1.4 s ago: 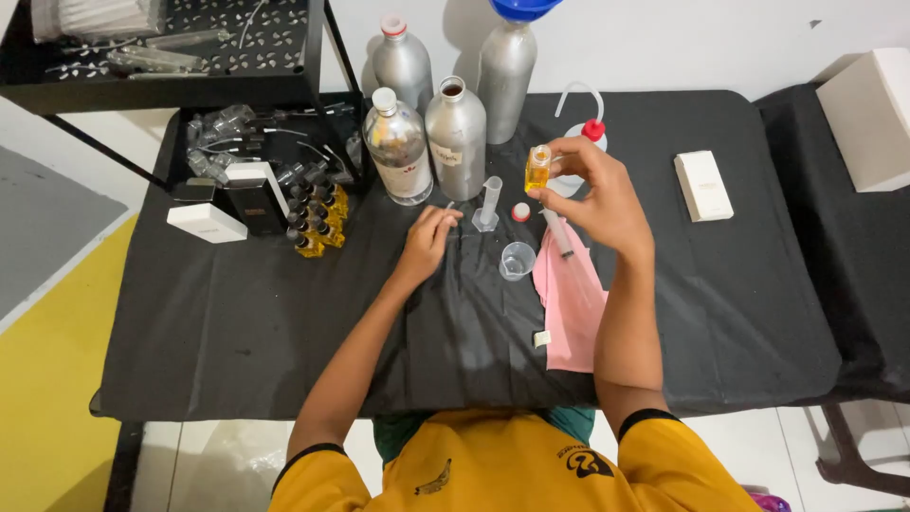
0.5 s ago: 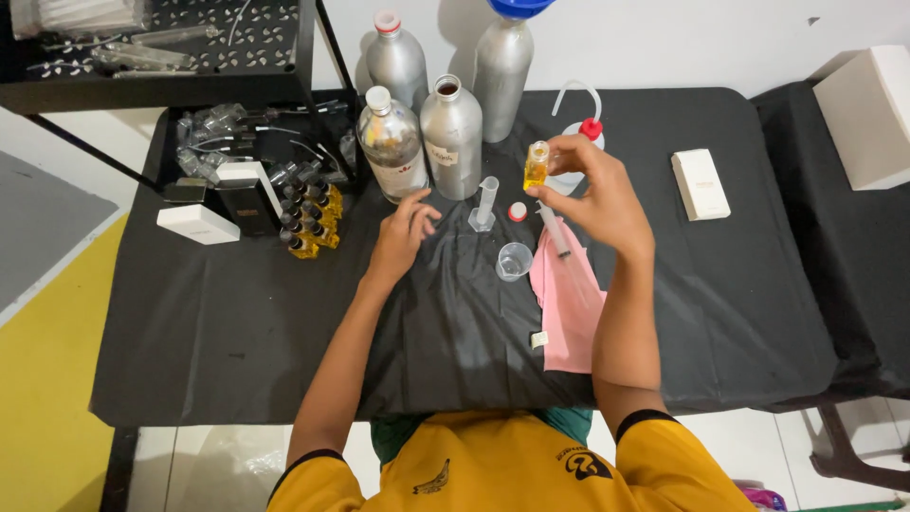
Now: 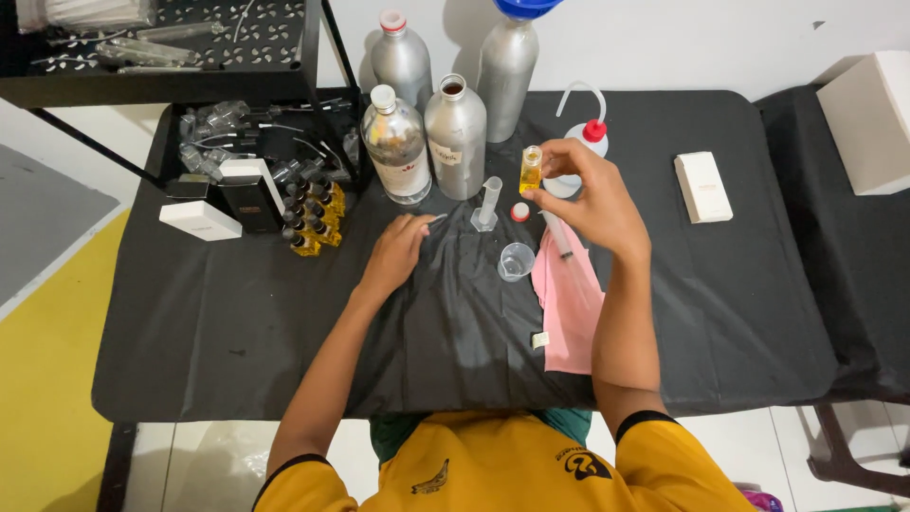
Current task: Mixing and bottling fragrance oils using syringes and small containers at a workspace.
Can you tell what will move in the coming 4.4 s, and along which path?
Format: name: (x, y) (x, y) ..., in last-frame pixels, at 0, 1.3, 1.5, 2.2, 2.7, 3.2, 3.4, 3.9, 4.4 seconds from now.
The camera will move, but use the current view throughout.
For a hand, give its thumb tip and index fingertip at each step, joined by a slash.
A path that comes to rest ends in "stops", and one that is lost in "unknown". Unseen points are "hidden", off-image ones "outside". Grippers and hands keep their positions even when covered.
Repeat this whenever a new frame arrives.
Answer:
small glass bottle of yellow perfume: (530, 171) (510, 188) (499, 193) (487, 204) (487, 209) (486, 213) (488, 213) (489, 217) (487, 220)
black spray cap with dip tube: (431, 220) (430, 175) (439, 177) (469, 179) (478, 177) (480, 181) (482, 183) (488, 187) (490, 190)
left hand: (425, 231)/(433, 220) (450, 177)/(438, 155) (462, 180)/(451, 161) (470, 192)/(469, 131) (474, 195)/(484, 149) (482, 199)/(493, 157) (485, 197)/(489, 154) (478, 198)/(487, 163) (480, 205)/(489, 169)
right hand: (530, 196)/(536, 153) (510, 211)/(509, 168) (501, 214)/(499, 174) (490, 225)/(487, 183) (489, 225)/(486, 184) (489, 228)/(487, 190) (490, 230)/(489, 190) (490, 233)/(493, 189) (493, 236)/(500, 203)

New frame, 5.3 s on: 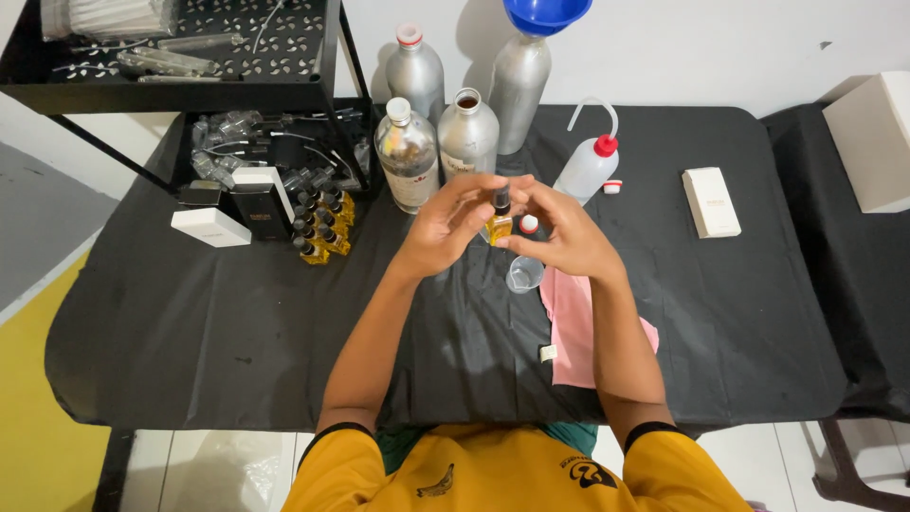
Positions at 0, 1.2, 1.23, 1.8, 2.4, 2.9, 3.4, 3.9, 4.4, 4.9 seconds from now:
small glass bottle of yellow perfume: (499, 229) (499, 231) (499, 231) (499, 232) (502, 227) (505, 230) (507, 235) (351, 271) (321, 262) (323, 253)
black spray cap with dip tube: (502, 201) (500, 206) (500, 206) (500, 199) (503, 202) (501, 198) (506, 204) (341, 264) (315, 255) (320, 243)
left hand: (500, 209)/(512, 171) (498, 207)/(515, 176) (500, 209)/(514, 177) (498, 211)/(502, 174) (497, 206)/(517, 175) (501, 212)/(494, 147) (514, 226)/(506, 174) (354, 263)/(336, 255) (331, 250)/(313, 246) (336, 250)/(312, 240)
right hand: (493, 242)/(498, 206) (496, 245)/(503, 213) (496, 245)/(502, 212) (496, 248)/(497, 211) (503, 242)/(505, 210) (503, 244)/(504, 209) (507, 248)/(505, 210) (538, 230)/(532, 172) (524, 240)/(516, 185) (525, 237)/(519, 186)

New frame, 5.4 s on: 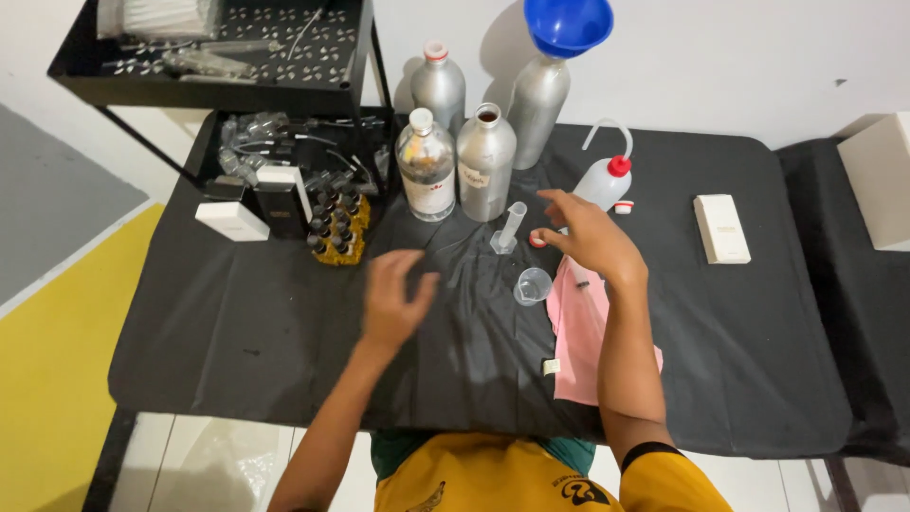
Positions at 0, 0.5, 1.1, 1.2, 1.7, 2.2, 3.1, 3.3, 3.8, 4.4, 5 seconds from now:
clear plastic graduated cylinder: (510, 228) (504, 227) (481, 245) (479, 245) (474, 242) (508, 222) (506, 215) (506, 218) (511, 221) (515, 229) (549, 206)
small empty glass bottle: hidden hidden hidden hidden hidden hidden hidden hidden hidden (304, 255) (450, 252)
black spray cap with dip tube: hidden hidden hidden hidden hidden hidden hidden hidden hidden (288, 218) (440, 220)
left hand: (433, 275)/(419, 253) (514, 239)/(510, 220) (493, 249)/(484, 240) (492, 250)/(484, 240) (488, 245)/(478, 224) (337, 155)/(327, 152) (395, 140)/(363, 135) (392, 147)/(362, 139) (359, 130)/(346, 124) (312, 250)/(291, 237) (457, 257)/(441, 236)
right hand: (541, 236)/(538, 197) (506, 226)/(504, 203) (488, 242)/(478, 226) (486, 243)/(477, 226) (489, 237)/(483, 218) (522, 213)/(515, 198) (522, 211)/(518, 198) (521, 215)/(516, 200) (524, 216)/(519, 200) (526, 219)/(518, 200) (554, 194)/(552, 173)

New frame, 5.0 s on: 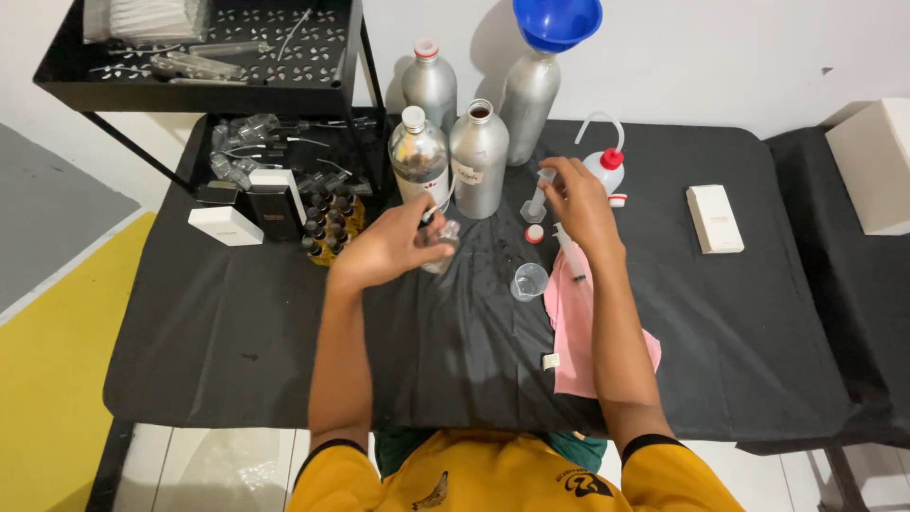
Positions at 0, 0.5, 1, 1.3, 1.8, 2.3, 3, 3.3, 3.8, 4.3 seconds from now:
small empty glass bottle: (442, 246) (461, 212) (496, 205) (500, 202) (500, 217) (496, 223) (462, 239) stops
black spray cap with dip tube: (431, 215) (437, 193) (470, 190) (468, 188) (487, 210) (475, 217) (448, 244) stops
plastic syringe: (570, 256) (570, 256) (570, 256) (570, 256) (570, 256) (570, 256) (570, 256) (570, 256) (573, 206) hidden
left hand: (449, 252)/(432, 231) (467, 215)/(447, 203) (504, 219)/(480, 204) (503, 214)/(478, 202) (513, 231)/(496, 209) (496, 233)/(481, 220) (465, 246)/(450, 243) stops
right hand: (545, 186)/(542, 166) (555, 178)/(562, 146) (493, 235)/(492, 179) (499, 228)/(498, 181) (496, 210)/(494, 200) (539, 198)/(540, 168) (580, 210)/(587, 190) (557, 230)/(575, 220) (573, 220)/(572, 199) unknown

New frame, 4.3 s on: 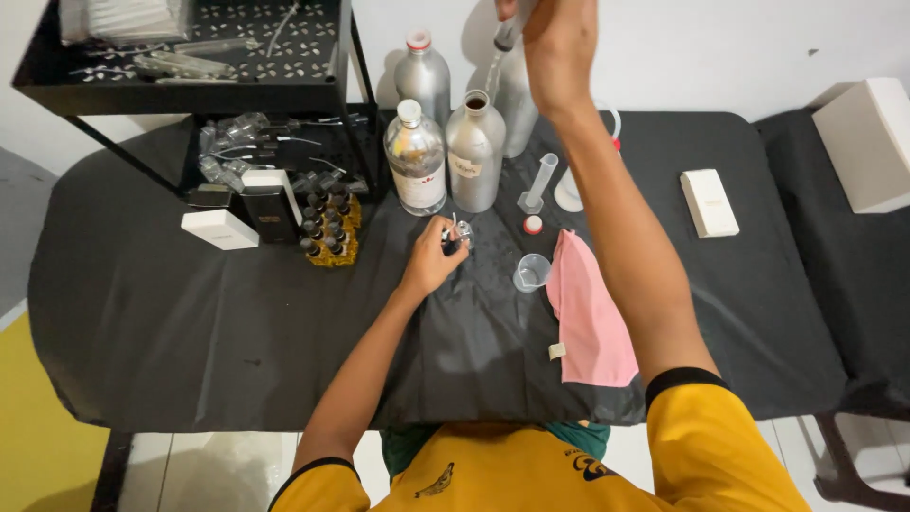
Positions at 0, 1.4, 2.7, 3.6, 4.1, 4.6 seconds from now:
black spray cap with dip tube: (448, 240) (447, 240) (450, 244) hidden hidden (424, 381)

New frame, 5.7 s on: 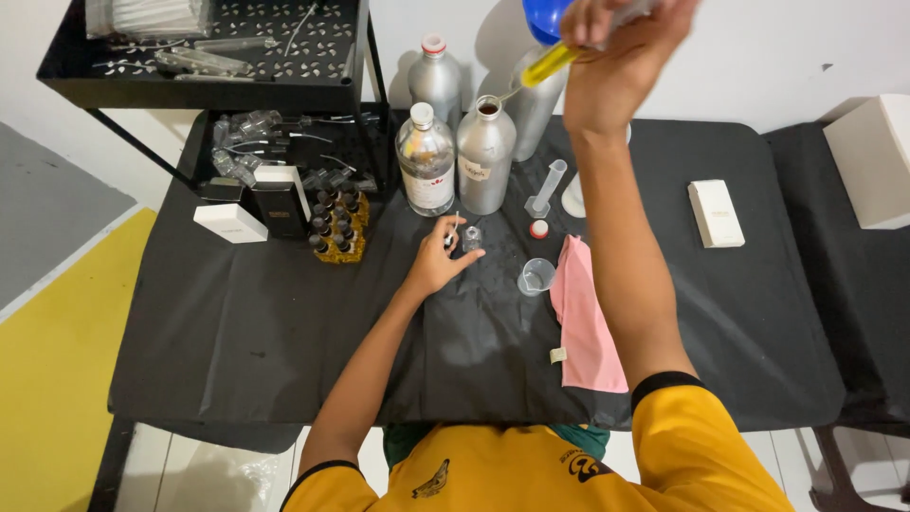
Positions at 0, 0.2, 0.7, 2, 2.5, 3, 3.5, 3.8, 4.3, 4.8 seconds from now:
clear plastic graduated cylinder: (546, 189) (546, 189) (546, 189) (546, 189) (546, 189) (546, 189) (552, 195) (556, 189) (524, 206) (515, 200)
black spray cap with dip tube: (451, 239) (444, 230) (436, 241) (434, 249) stops
plastic syringe: (583, 46) (636, 61) (658, 110) (586, 119) (575, 132) (570, 140) (570, 144) (576, 146) (567, 147) (607, 77)
left hand: (478, 251)/(464, 226) (445, 234)/(447, 228) (439, 248)/(432, 237) (443, 244)/(430, 219) (442, 244)/(430, 220) (444, 247)/(438, 229) (543, 214)/(541, 179) (565, 187)/(562, 167) (532, 199)/(537, 180) (528, 196)/(536, 178)
right hand: outside/(615, 16) (781, 26)/(676, 43) (759, 86)/(665, 115) (615, 72)/(595, 53) (591, 101)/(602, 62) (581, 106)/(570, 103) (597, 118)/(566, 118) (592, 123)/(577, 116) (591, 125)/(573, 121) (647, 42)/(619, 39)

